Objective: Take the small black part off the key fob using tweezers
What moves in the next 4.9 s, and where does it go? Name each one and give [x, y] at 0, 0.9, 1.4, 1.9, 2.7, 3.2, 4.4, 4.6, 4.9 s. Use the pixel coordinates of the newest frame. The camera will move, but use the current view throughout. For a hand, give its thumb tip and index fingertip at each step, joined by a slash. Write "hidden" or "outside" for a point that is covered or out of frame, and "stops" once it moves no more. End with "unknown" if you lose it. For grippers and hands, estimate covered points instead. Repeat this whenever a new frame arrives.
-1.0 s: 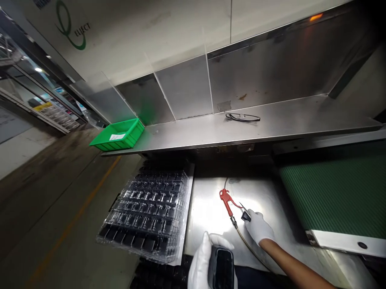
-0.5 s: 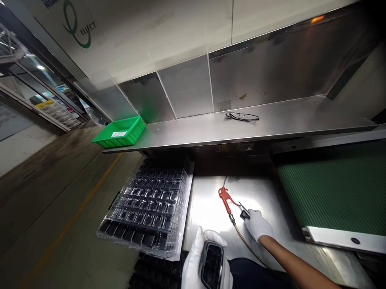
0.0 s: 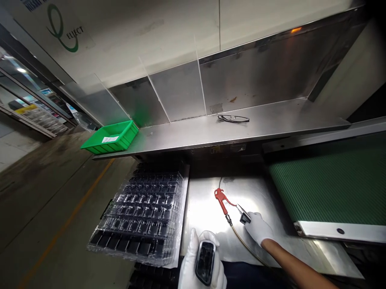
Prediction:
black key fob shell: [205, 262] [215, 268] [217, 258] [219, 250] [228, 262] [234, 266] [206, 222] stops
metal tweezers: [243, 212] [246, 213] [247, 214] [260, 230] [265, 285] [271, 285] [296, 249] [306, 260] [309, 259]
right hand: [247, 220]/[248, 218] [247, 220]/[250, 220] [246, 220]/[251, 223] [244, 231]/[241, 220] [247, 268]/[256, 288] [245, 276]/[243, 272] [284, 243]/[281, 255] [295, 250]/[291, 263] [296, 248]/[293, 261]

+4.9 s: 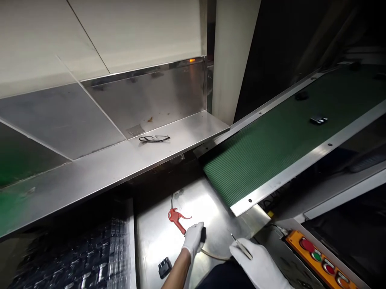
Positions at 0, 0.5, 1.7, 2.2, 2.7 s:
black key fob shell: [203, 234] outside outside outside [176, 278]
metal tweezers: [242, 247] outside [225, 271] [221, 265] [216, 234]
left hand: [204, 218]/[205, 232] [170, 255]/[190, 263] [176, 252]/[192, 267] [173, 246]/[193, 258] [167, 249]/[181, 255]
right hand: [232, 245]/[235, 257] outside/[192, 282] [207, 277]/[209, 283] [202, 271]/[202, 273] [204, 238]/[206, 242]

